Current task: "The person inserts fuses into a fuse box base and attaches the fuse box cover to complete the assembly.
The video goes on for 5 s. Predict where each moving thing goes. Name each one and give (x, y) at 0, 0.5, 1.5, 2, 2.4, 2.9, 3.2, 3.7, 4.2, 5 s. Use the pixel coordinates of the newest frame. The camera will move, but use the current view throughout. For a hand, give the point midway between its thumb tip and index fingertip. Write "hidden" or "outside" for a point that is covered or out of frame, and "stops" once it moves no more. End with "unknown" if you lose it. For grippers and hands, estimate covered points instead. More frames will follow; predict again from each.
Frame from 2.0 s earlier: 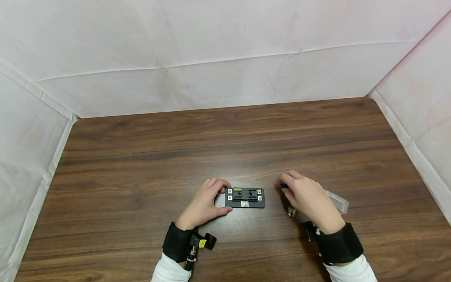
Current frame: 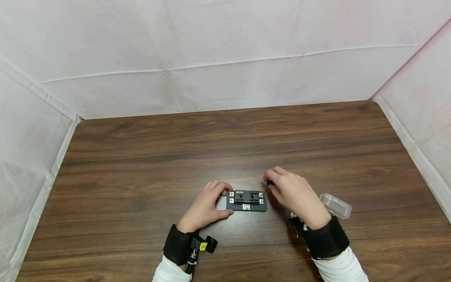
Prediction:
blue blade fuse: (270, 183) (265, 186) (258, 190) (255, 190) stops
right hand: (269, 182) (264, 185) (258, 188) (256, 188) stops

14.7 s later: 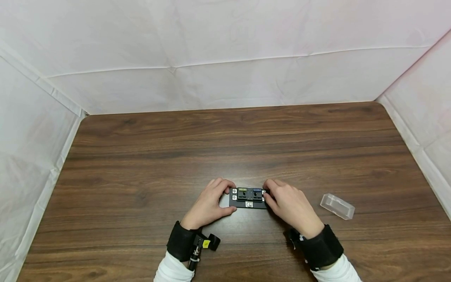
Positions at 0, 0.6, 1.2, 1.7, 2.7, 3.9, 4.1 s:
right hand: (266, 191) (265, 191) (267, 191) (270, 191) (273, 193) (282, 200) unknown

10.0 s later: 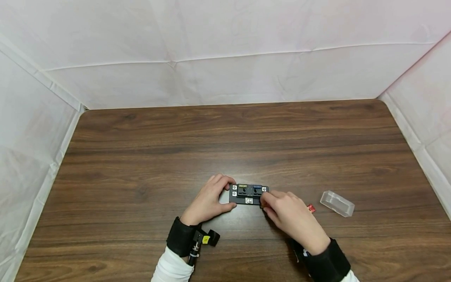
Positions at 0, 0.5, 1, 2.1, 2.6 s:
orange-brown blade fuse: (261, 200) (259, 198) (256, 196) (251, 194) (249, 192)
right hand: (265, 206) (262, 204) (259, 202) (254, 198) (252, 196)

